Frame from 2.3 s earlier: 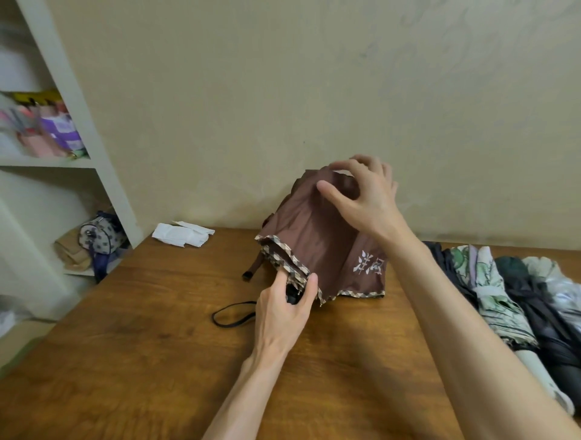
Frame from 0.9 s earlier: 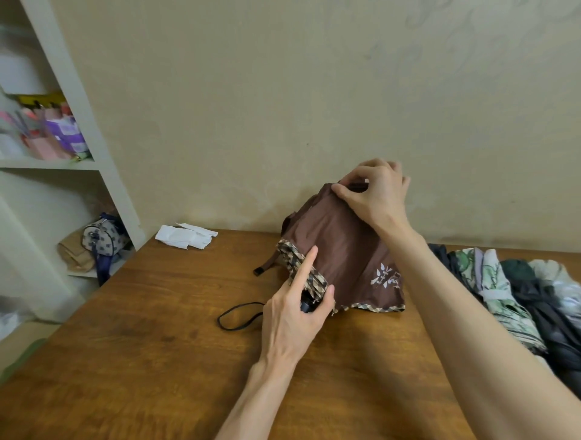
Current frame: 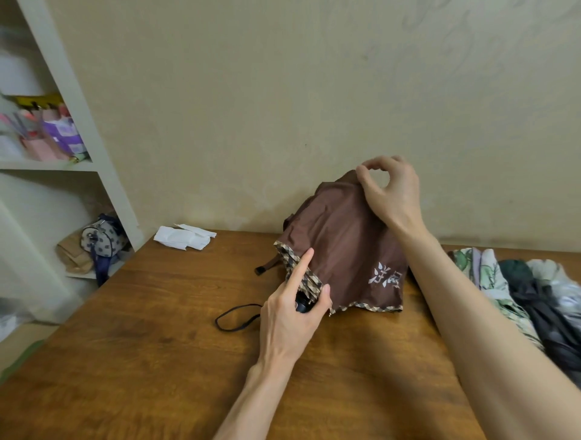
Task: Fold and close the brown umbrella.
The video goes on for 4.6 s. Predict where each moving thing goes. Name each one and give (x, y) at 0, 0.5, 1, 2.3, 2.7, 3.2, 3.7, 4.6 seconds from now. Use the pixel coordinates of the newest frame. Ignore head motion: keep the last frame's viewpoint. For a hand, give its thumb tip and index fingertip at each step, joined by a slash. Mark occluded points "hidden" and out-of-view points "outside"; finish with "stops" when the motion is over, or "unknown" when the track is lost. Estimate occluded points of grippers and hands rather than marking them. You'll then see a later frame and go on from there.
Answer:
brown folding umbrella: (338, 245) (338, 249) (343, 248) (335, 240) (324, 233) (311, 230) (318, 230) (298, 226)
left hand: (326, 287)/(308, 249) (332, 292)/(308, 249) (333, 294)/(314, 250) (323, 283)/(295, 247) (308, 276)/(285, 247) (290, 265)/(266, 241) (299, 264)/(272, 239) (281, 262)/(257, 241)
right hand: (360, 165)/(359, 170) (343, 184)/(345, 180) (336, 180)/(341, 187) (369, 166)/(368, 169) (368, 213)/(373, 200) (383, 231)/(397, 234) (369, 230)/(379, 221) (365, 236)/(361, 229)

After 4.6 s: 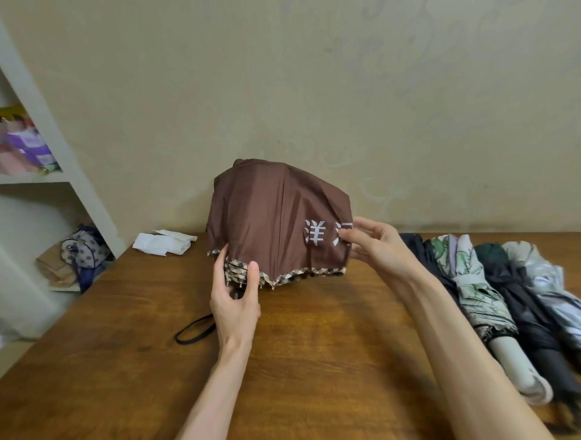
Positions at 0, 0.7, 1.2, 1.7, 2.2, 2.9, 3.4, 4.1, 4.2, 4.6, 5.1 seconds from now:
brown folding umbrella: (271, 224) (291, 234) (301, 238) (298, 240) (290, 234) (306, 235) (310, 238) (309, 236) (304, 234) (306, 230) (312, 226)
left hand: (255, 262)/(229, 243) (313, 293)/(269, 242) (296, 277)/(281, 257) (304, 284)/(243, 242) (292, 277)/(269, 242) (300, 284)/(283, 246) (303, 286)/(260, 243) (296, 280)/(264, 244) (293, 278)/(261, 244) (302, 279)/(274, 250) (331, 288)/(287, 247)
right hand: (339, 230)/(336, 224) (322, 208)/(312, 219) (321, 207)/(331, 171) (294, 213)/(313, 173) (311, 195)/(316, 188) (314, 176)/(317, 185) (320, 181)/(320, 178) (345, 183)/(352, 182) (349, 180)/(366, 177) (283, 223)/(312, 219) (303, 225)/(328, 209)

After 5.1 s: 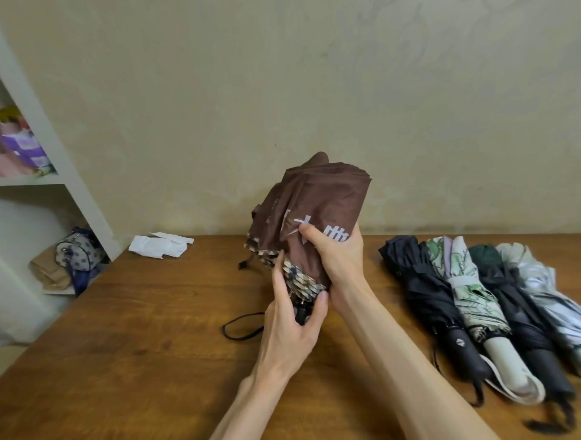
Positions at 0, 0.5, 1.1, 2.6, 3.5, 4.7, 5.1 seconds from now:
brown folding umbrella: (309, 229) (306, 224) (302, 225) (318, 248) (298, 241) (284, 238) (284, 247)
left hand: (327, 290)/(284, 250) (315, 286)/(285, 246) (317, 283)/(278, 244) (311, 290)/(280, 244) (277, 268)/(253, 241) (270, 265)/(237, 239) (267, 272)/(260, 238)
right hand: (300, 228)/(324, 212) (290, 229)/(318, 205) (282, 229)/(319, 199) (362, 192)/(363, 187) (359, 219)/(369, 226) (342, 230)/(341, 215) (295, 231)/(301, 199)

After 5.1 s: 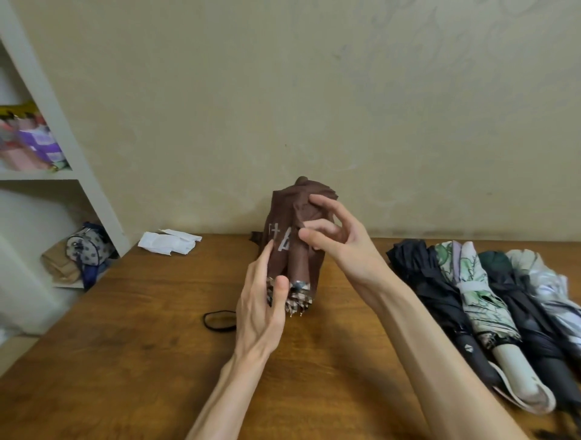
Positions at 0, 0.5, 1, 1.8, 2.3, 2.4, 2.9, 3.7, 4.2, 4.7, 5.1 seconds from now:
brown folding umbrella: (293, 247) (295, 246) (316, 253) (311, 247) (317, 246) (320, 245) (306, 232) (298, 236) (303, 242) (301, 241) (297, 239)
left hand: (277, 271)/(269, 238) (276, 267)/(283, 279) (300, 278)/(277, 239) (274, 270)/(279, 248) (275, 271)/(269, 246) (264, 270)/(249, 247) (321, 279)/(279, 236) (294, 269)/(263, 232) (284, 262)/(255, 230) stops
right hand: (305, 232)/(311, 199) (310, 231)/(308, 208) (325, 202)/(333, 207) (323, 209)/(366, 196) (306, 223)/(322, 218) (312, 218)/(329, 215) (282, 228)/(306, 210) (347, 230)/(355, 229) (377, 212)/(374, 220) (371, 213)/(370, 193) (359, 206)/(365, 221)

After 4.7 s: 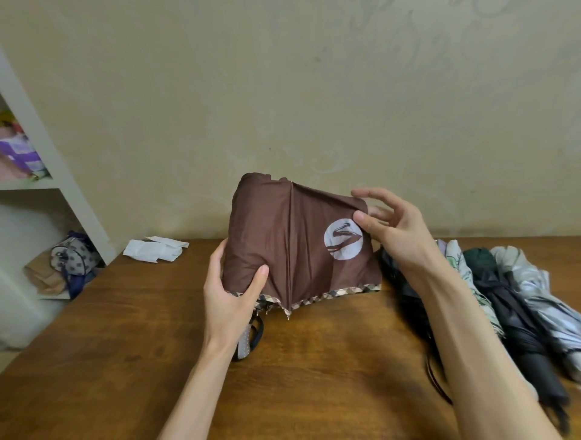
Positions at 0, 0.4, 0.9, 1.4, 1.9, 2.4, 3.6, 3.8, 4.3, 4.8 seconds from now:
brown folding umbrella: (284, 245) (281, 243) (273, 240) (273, 242) (282, 247) (268, 246) (298, 236) (290, 237) (295, 244) (300, 253)
left hand: (266, 268)/(234, 236) (269, 269)/(234, 236) (262, 266)/(226, 236) (273, 266)/(248, 235) (295, 285)/(275, 259) (246, 265)/(258, 271) (310, 282)/(272, 242) (310, 277)/(266, 237) (304, 285)/(264, 239) (307, 295)/(274, 245)
right hand: (353, 215)/(352, 194) (342, 208)/(348, 223) (347, 221)/(344, 229) (303, 214)/(296, 225) (277, 248)/(277, 220) (277, 241)/(303, 227) (271, 236)/(313, 209) (264, 242)/(309, 203) (317, 209)/(327, 195) (319, 208)/(325, 214)

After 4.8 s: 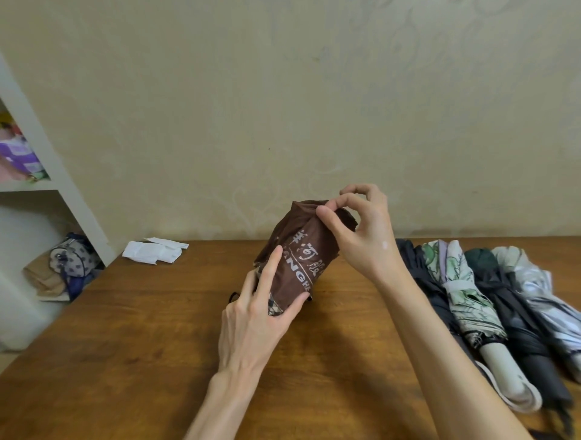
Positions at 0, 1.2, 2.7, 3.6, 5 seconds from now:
brown folding umbrella: (300, 254) (273, 240) (254, 238) (272, 242) (286, 253)
left hand: (307, 296)/(274, 246) (252, 257)/(246, 246) (235, 255)/(222, 242) (255, 261)/(238, 243) (270, 269)/(266, 244)
right hand: (319, 208)/(325, 214) (334, 220)/(338, 212) (332, 252)/(326, 245) (355, 204)/(345, 216) (268, 252)/(275, 215)

